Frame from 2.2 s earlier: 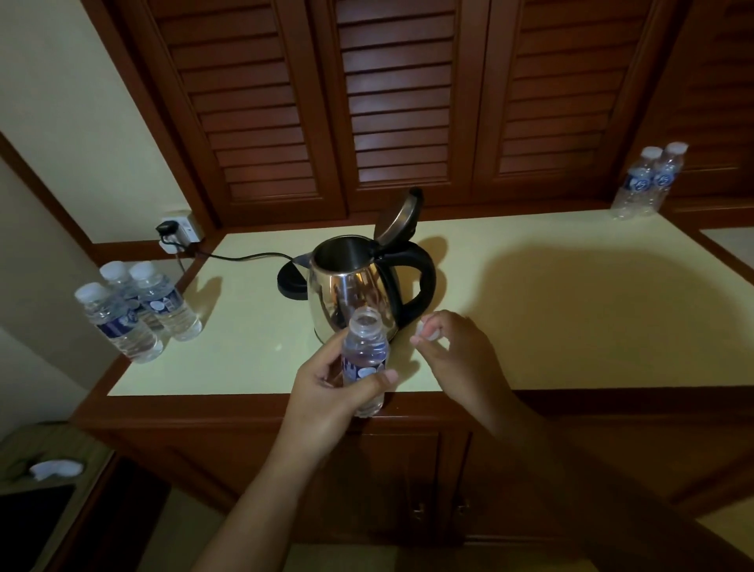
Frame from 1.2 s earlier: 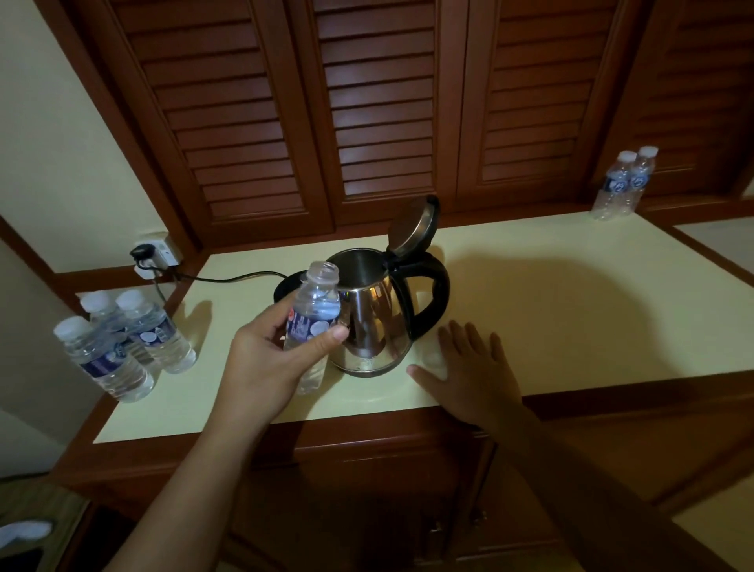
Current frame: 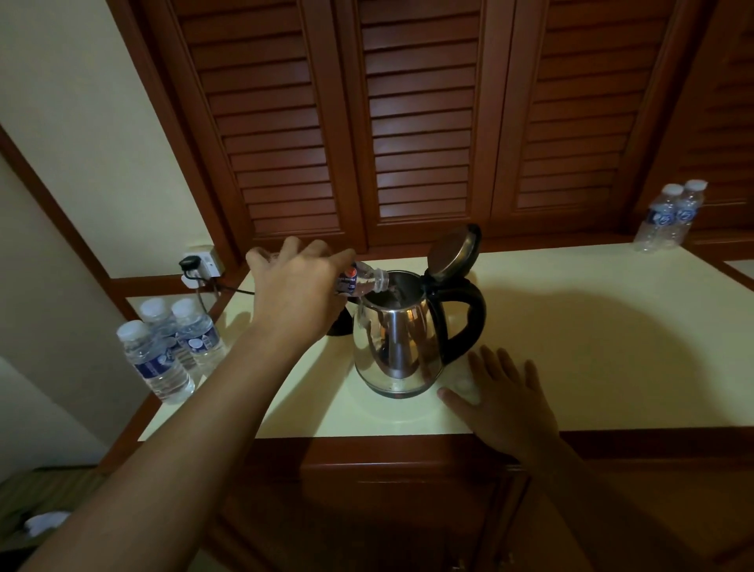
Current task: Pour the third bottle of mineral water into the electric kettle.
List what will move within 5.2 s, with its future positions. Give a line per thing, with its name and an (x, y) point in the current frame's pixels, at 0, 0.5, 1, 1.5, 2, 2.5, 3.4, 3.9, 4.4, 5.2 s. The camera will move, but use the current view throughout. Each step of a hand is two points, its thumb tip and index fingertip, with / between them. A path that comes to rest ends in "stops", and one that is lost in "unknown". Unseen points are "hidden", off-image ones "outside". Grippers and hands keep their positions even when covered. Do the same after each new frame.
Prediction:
small water bottle with blue label: (336, 281) (335, 259) (343, 252) (340, 278) (434, 404) (520, 432) (619, 324) outside outside outside
white bottle cap: hidden hidden hidden (468, 385) (512, 415) (574, 425) (651, 296) outside outside outside
left hand: (338, 289)/(350, 244) (327, 288)/(356, 248) (343, 286)/(366, 249) (351, 288)/(349, 244) (440, 421)/(432, 373) (512, 460)/(505, 398) (595, 348)/(632, 382) (734, 279)/(740, 299) outside/(711, 241) (737, 245)/(701, 229)
right hand: (446, 387)/(473, 346) (445, 387)/(473, 346) (448, 386)/(475, 352) (463, 391)/(476, 387) (489, 417)/(495, 390) (555, 440)/(556, 404) (644, 331)/(617, 305) (731, 237)/outside (751, 224)/outside (734, 291)/(726, 278)

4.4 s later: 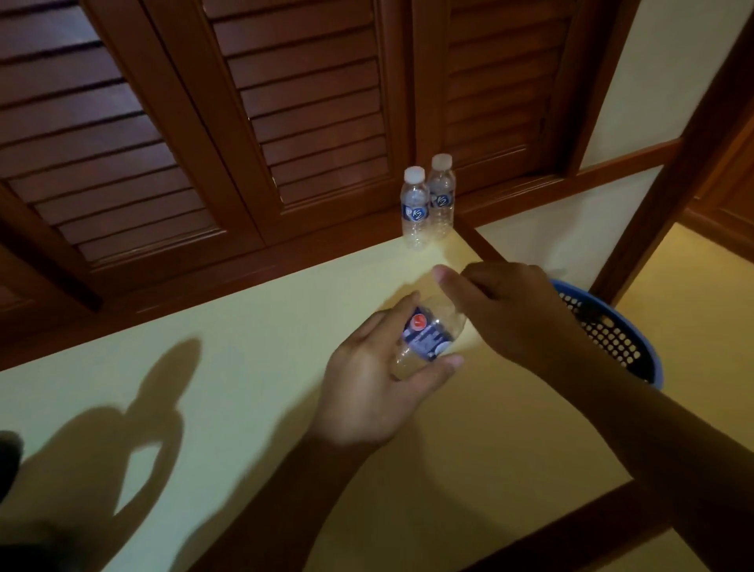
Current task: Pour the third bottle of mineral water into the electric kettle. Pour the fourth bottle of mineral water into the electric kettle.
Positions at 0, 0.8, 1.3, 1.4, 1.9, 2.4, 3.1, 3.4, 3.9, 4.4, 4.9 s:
small water bottle with blue label: (424, 334) (455, 229) (459, 213) (457, 213) (450, 219) stops
white bottle cap: (414, 284) (456, 196) (460, 179) (460, 179) (444, 187) stops
left hand: (456, 355)/(414, 288) (476, 252)/(442, 232) (478, 233)/(442, 221) (479, 239)/(439, 227) (302, 415)/(288, 383) outside outside outside outside outside outside
right hand: (441, 270)/(474, 315) (471, 326)/(471, 299) (474, 322)/(465, 301) (482, 318)/(470, 297) (334, 417)/(315, 375) outside outside outside unknown

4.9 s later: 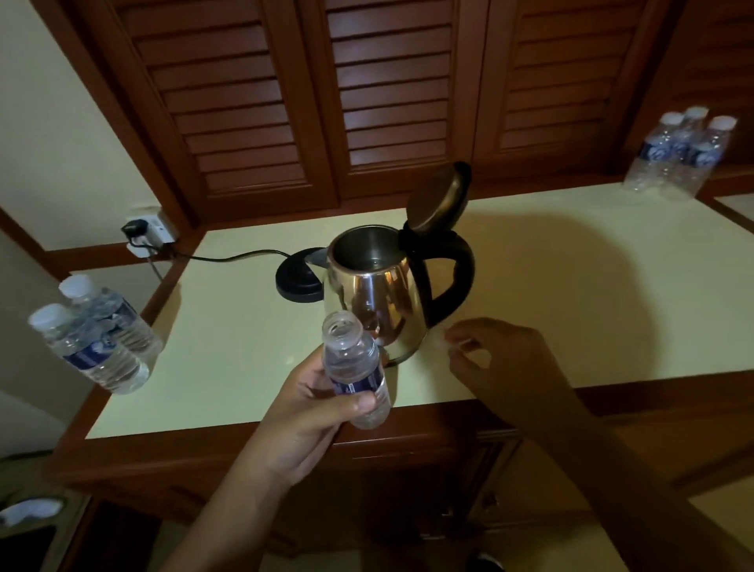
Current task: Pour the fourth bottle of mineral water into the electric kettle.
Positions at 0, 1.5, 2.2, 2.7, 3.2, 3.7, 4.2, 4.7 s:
small water bottle with blue label: (356, 372) (285, 250) (284, 224) (296, 207) (304, 195) (288, 258) (321, 390) (335, 385)
white bottle cap: (456, 343) hidden hidden hidden hidden (450, 347) (378, 352) (383, 351)
left hand: (381, 398)/(379, 356) (307, 264)/(285, 207) (282, 259)/(298, 201) (289, 254)/(316, 197) (302, 233)/(328, 189) (308, 279)/(273, 229) (345, 424)/(329, 349) (367, 419)/(355, 355)
right hand: (453, 350)/(445, 341) (425, 356)/(455, 303) (423, 357)/(454, 305) (425, 356)/(453, 305) (439, 359)/(456, 334) (444, 361)/(449, 338) (383, 378)/(374, 328) (393, 375)/(379, 333)

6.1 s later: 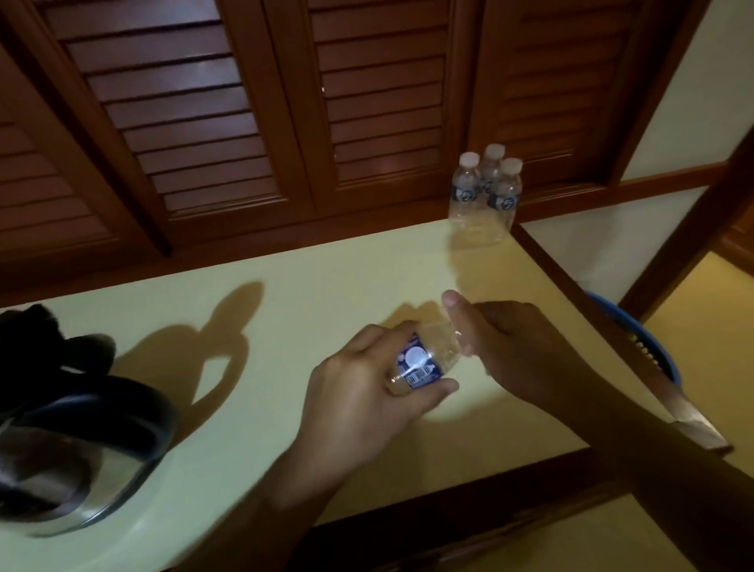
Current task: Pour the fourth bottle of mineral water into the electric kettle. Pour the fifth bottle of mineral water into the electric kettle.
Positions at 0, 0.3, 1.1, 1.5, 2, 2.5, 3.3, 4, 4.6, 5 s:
small water bottle with blue label: (418, 360) (456, 336) (473, 241) (477, 213) (474, 206) stops
white bottle cap: (464, 339) (508, 296) (481, 203) (484, 178) (476, 173) stops
left hand: (452, 384)/(422, 327) (441, 373)/(442, 318) (481, 266)/(471, 239) (481, 235)/(464, 215) (477, 244)/(457, 226) (259, 381)/(254, 340) outside outside outside outside
right hand: (448, 294)/(470, 354) (516, 293)/(490, 292) (502, 311)/(502, 291) (498, 292)/(493, 285) (495, 295)/(486, 286) (290, 366)/(266, 337) outside outside outside outside

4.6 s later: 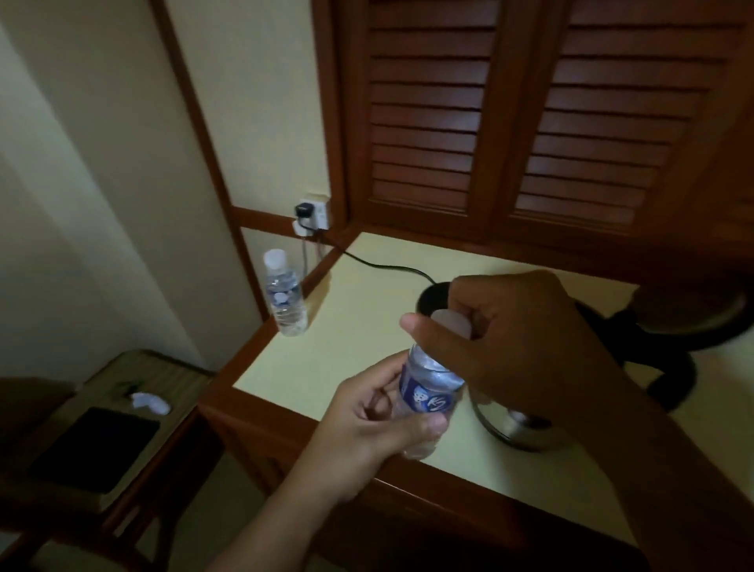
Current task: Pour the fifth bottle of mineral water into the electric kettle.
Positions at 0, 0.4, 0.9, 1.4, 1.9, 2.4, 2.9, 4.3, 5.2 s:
small water bottle with blue label: (428, 389) (490, 421) (505, 434) (508, 423) (496, 316) (480, 287) (480, 273) (503, 278) (589, 494)
white bottle cap: (450, 324) (530, 359) (653, 458) hidden hidden hidden hidden (624, 465) (725, 505)
left hand: (444, 415)/(444, 367) (513, 441)/(525, 392) (530, 470)/(523, 408) (533, 470)/(532, 410) (517, 358)/(519, 289) (479, 311)/(496, 252) (469, 293)/(505, 247) (480, 293)/(519, 242) (564, 545)/(593, 477)
right hand: (407, 318)/(474, 340) (533, 358)/(498, 339) (634, 473)/(642, 458) (601, 458)/(633, 433) (580, 460)/(625, 412) (577, 460)/(624, 414) (579, 459)/(626, 411) (607, 467)/(609, 453) (681, 524)/(684, 472)

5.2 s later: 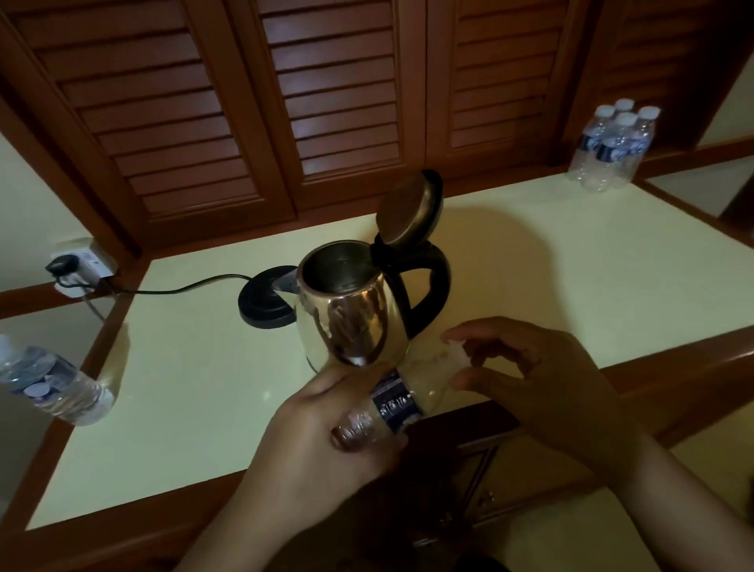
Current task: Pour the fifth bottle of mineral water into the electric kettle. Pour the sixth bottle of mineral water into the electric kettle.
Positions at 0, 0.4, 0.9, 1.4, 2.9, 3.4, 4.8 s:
small water bottle with blue label: (396, 400) (439, 393) (480, 388) (568, 334) (672, 151) (671, 146) hidden
white bottle cap: (456, 354) (501, 359) (557, 336) hidden (683, 121) (677, 118) hidden
left hand: (399, 450)/(398, 383) (445, 438)/(458, 375) (486, 398)/(501, 415) (571, 364)/(579, 326) (670, 174)/(646, 163) (662, 186)/(632, 184) (40, 403)/(10, 377)
right hand: (454, 381)/(446, 341) (503, 388)/(485, 341) (554, 363)/(533, 335) (589, 278)/(644, 334) (701, 201)/(696, 185) (692, 203)/(685, 186) (88, 379)/(41, 365)

